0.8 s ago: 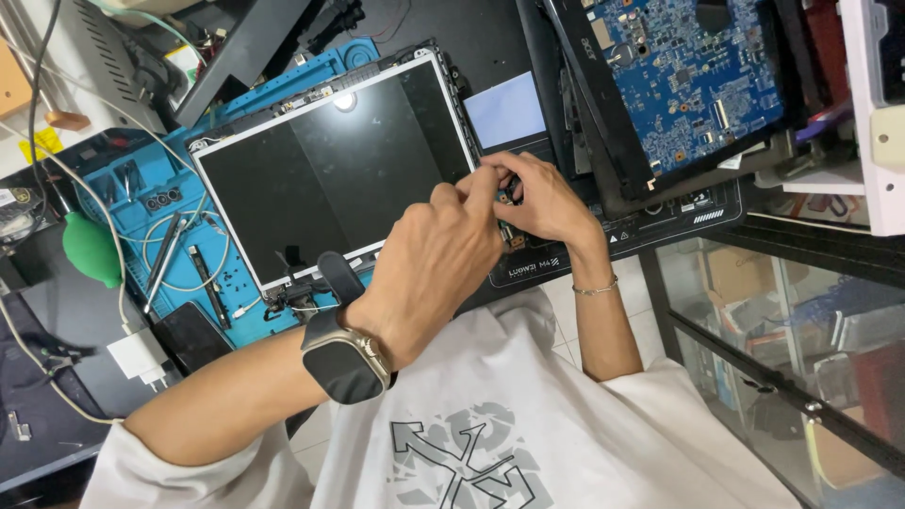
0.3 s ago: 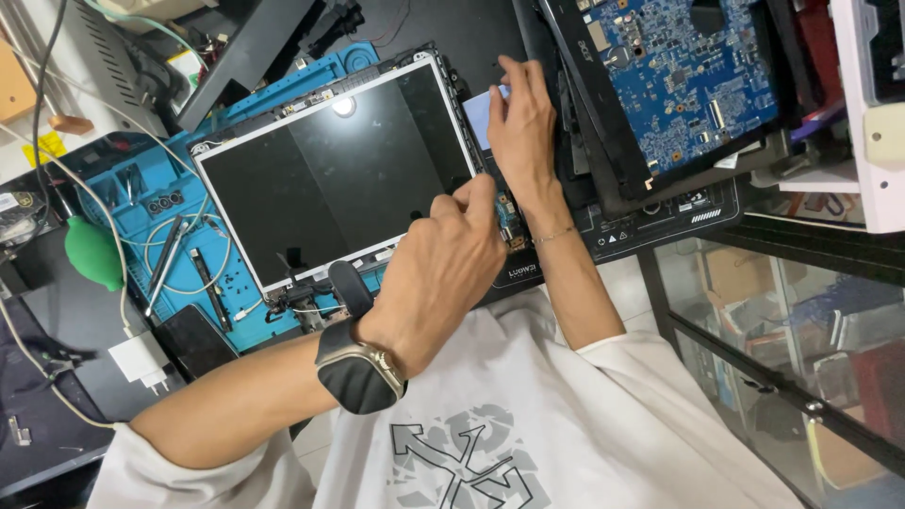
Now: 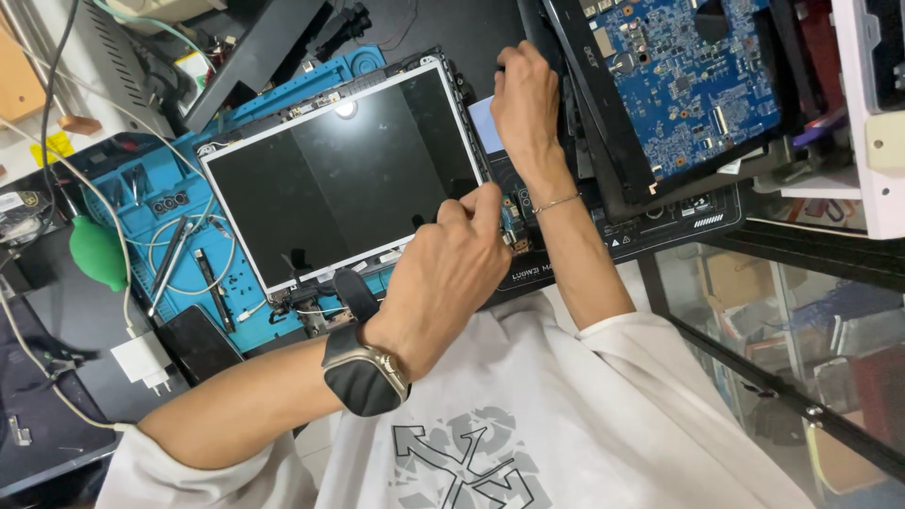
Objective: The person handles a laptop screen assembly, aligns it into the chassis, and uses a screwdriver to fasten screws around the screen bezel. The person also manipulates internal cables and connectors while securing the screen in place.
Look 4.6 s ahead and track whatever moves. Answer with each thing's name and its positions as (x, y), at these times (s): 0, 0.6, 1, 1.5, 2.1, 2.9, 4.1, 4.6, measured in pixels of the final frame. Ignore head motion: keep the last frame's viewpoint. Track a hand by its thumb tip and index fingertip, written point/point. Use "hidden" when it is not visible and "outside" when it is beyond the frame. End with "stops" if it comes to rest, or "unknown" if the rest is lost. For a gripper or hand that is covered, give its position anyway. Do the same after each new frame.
black-handled precision screwdriver: hidden hidden (367, 159) (365, 175) (366, 179) hidden hidden hidden
tiny screw: hidden hidden (457, 125) (453, 145) (450, 157) hidden hidden hidden
left hand: (477, 236)/(455, 236) (454, 233)/(440, 237) (340, 175)/(326, 178) (339, 191)/(323, 190) (349, 192)/(329, 189) (445, 247)/(446, 236) (483, 233)/(474, 223) (478, 235)/(469, 234)
right hand: (499, 68)/(500, 59) (496, 66)/(501, 63) (469, 135)/(467, 133) (461, 141)/(459, 143) (459, 151)/(455, 149) (473, 180)/(473, 136) (480, 140)/(488, 106) (510, 71)/(503, 48)

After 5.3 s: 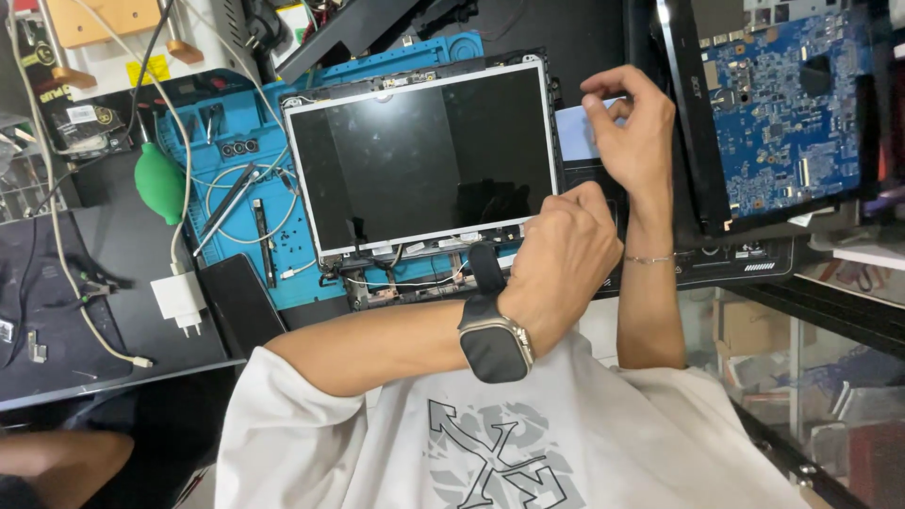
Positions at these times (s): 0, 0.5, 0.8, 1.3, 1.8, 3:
tiny screw: hidden (582, 128) (591, 142) (583, 141) (586, 145) (511, 175)
left hand: (566, 234)/(556, 235) (566, 241)/(560, 237) (554, 240)/(543, 242) (525, 238)/(514, 238) (587, 237)/(582, 249) (390, 222)/(382, 212)
right hand: (593, 100)/(594, 88) (583, 133)/(592, 121) (593, 145)/(608, 127) (588, 151)/(596, 135) (589, 153)/(597, 135) (513, 183)/(518, 165)

